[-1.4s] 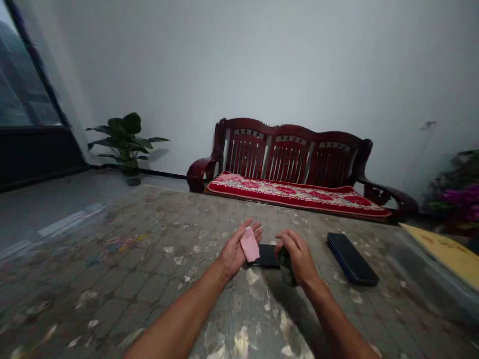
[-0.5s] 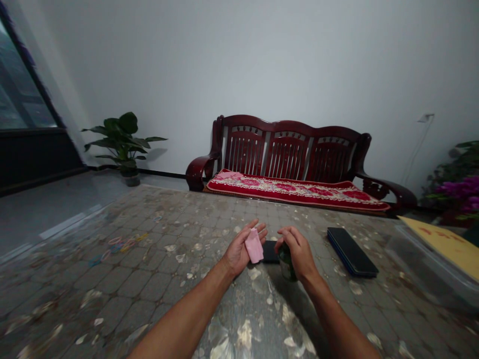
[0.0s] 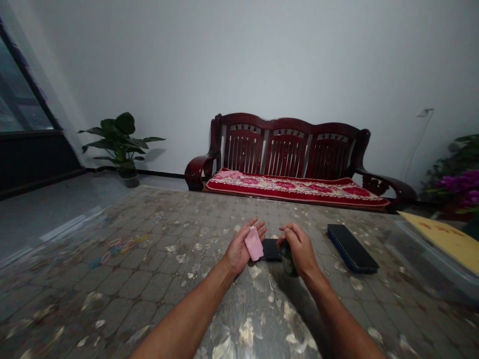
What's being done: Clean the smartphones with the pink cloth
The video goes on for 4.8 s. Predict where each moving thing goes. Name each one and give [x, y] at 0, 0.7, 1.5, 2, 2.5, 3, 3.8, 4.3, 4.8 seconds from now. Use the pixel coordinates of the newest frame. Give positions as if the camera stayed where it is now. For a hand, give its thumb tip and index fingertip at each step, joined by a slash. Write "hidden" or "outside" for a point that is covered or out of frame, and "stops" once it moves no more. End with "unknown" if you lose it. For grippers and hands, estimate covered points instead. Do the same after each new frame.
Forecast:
pink cloth: [254, 243] [250, 241] [251, 241] [250, 240] [232, 238] [236, 239] [252, 243] [283, 235] [300, 234]
green spray bottle: [288, 258] [288, 258] [288, 259] [290, 256] [384, 238] [380, 247] [383, 250] stops
left hand: [252, 227]/[256, 220] [245, 222]/[252, 217] [247, 223]/[252, 218] [247, 225]/[250, 218] [229, 224]/[230, 218] [231, 224]/[235, 220] [241, 225]/[250, 216] [264, 240]/[261, 223] [255, 260]/[262, 239]
right hand: [284, 228]/[282, 231] [282, 232]/[281, 232] [284, 230]/[281, 229] [288, 228]/[284, 228] [408, 214]/[386, 216] [403, 227]/[385, 229] [277, 243]/[275, 239] [285, 231]/[285, 233] [301, 227]/[301, 228]

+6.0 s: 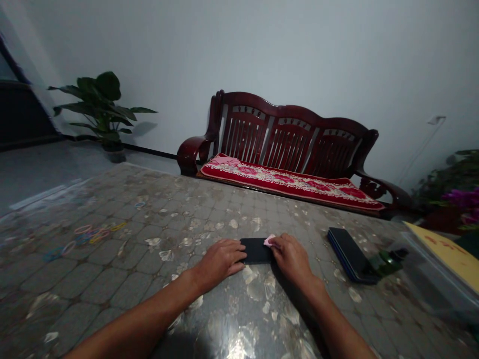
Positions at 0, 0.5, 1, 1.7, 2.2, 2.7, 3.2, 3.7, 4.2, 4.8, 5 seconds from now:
pink cloth: [269, 241] [270, 239] [269, 240] [267, 239] [266, 237] [256, 237] [253, 235] [258, 236] [280, 240] [286, 249] [284, 244]
left hand: [246, 268]/[245, 257] [247, 266]/[246, 258] [244, 263]/[247, 259] [244, 263]/[247, 261] [244, 261]/[248, 260] [243, 258]/[248, 258] stops
right hand: [276, 247]/[268, 245] [274, 244]/[267, 242] [273, 248]/[265, 242] [274, 244]/[264, 240] [272, 244]/[263, 240] [263, 242]/[253, 238] [260, 239]/[252, 237] [265, 240]/[255, 239] [290, 245]/[278, 243] [295, 255]/[282, 252] [294, 251]/[281, 247]

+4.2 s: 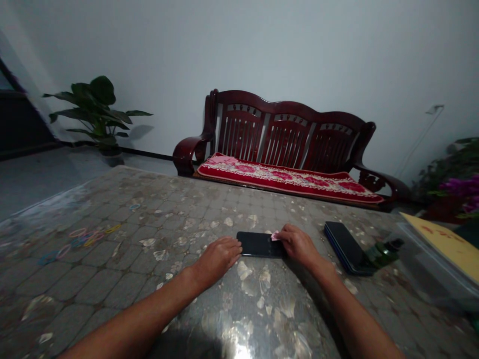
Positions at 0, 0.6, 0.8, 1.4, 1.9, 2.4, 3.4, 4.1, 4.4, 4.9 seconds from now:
pink cloth: [275, 236] [282, 245] [279, 240] [283, 251] [275, 240] [268, 238] [265, 240] [276, 235] [269, 240] [266, 241]
left hand: [239, 254]/[243, 255] [239, 254]/[243, 252] [239, 254]/[243, 252] [242, 256]/[244, 246] [241, 256]/[247, 237] [243, 258]/[248, 238] [244, 258]/[248, 238] stops
right hand: [285, 240]/[274, 240] [291, 250]/[278, 248] [290, 247]/[277, 243] [291, 255]/[279, 253] [283, 248]/[273, 244] [276, 244]/[266, 241] [273, 245]/[264, 242] [282, 241]/[274, 238] [277, 245]/[266, 242] [275, 246]/[266, 244]

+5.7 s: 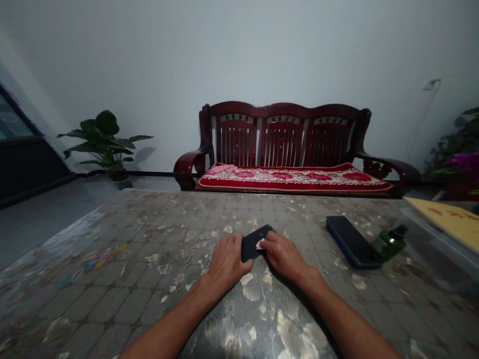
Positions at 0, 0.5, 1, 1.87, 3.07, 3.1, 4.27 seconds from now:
pink cloth: [260, 244] [259, 244] [268, 244] [290, 237] [264, 236] [261, 238] [264, 245]
left hand: [247, 258]/[243, 243] [255, 280]/[249, 253] unknown
right hand: [269, 246]/[260, 246] [269, 246]/[258, 246] [272, 248]/[263, 249] [286, 231]/[282, 230] [269, 240]/[264, 241] [267, 240]/[262, 242] [271, 247]/[263, 248]

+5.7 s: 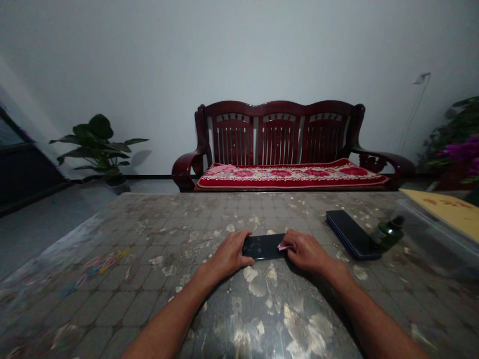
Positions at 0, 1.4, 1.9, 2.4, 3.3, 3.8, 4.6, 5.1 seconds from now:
pink cloth: [282, 246] [257, 254] [255, 251] [273, 238] [287, 220] [261, 232] [291, 222] [289, 234]
black smartphone: [264, 246] [258, 244] [259, 243] [261, 247] [267, 236] [262, 238] [266, 234] [269, 234]
left hand: [250, 261]/[251, 236] [244, 261]/[252, 232] [244, 261]/[252, 233] [246, 264]/[254, 244] [248, 247]/[254, 239] [247, 245]/[254, 239] [247, 243]/[251, 240] [252, 252]/[257, 238]
right hand: [291, 250]/[282, 250] [264, 259]/[258, 260] [260, 257]/[254, 257] [279, 242]/[270, 243] [293, 227]/[284, 222] [268, 239]/[258, 235] [291, 223]/[286, 218] [288, 223]/[286, 221]

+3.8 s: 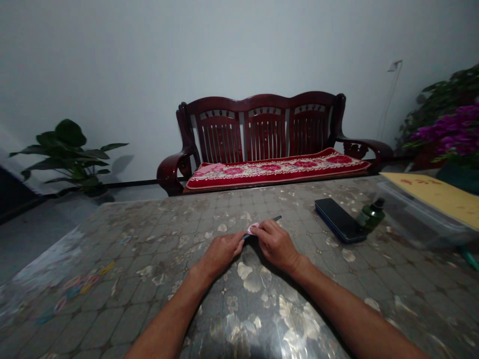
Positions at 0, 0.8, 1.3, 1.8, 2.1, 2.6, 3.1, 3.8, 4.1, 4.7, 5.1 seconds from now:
pink cloth: [252, 228] [281, 215] [280, 227] [252, 236] [255, 226] [249, 237] [256, 223] [258, 223] [258, 225] [248, 236] [273, 223]
black smartphone: [254, 234] [258, 230] [261, 230] [243, 240] [245, 244] [241, 244] [243, 246] [241, 243] [241, 243] [239, 242] [241, 253]
left hand: [240, 243]/[246, 236] [240, 241]/[244, 237] [245, 250]/[250, 235] [248, 247]/[248, 228] [249, 249]/[251, 230] [250, 246]/[250, 230] [249, 249]/[253, 232] [248, 247]/[253, 233] [248, 248]/[253, 232] [232, 228]/[249, 230] [243, 226]/[255, 243]
right hand: [260, 234]/[249, 232] [282, 216]/[276, 212] [278, 216]/[276, 215] [263, 243]/[248, 238] [267, 236]/[252, 228] [261, 246]/[246, 238] [266, 230]/[253, 224] [264, 229]/[251, 224] [264, 230]/[251, 227] [257, 243]/[242, 240] [271, 217]/[267, 215]

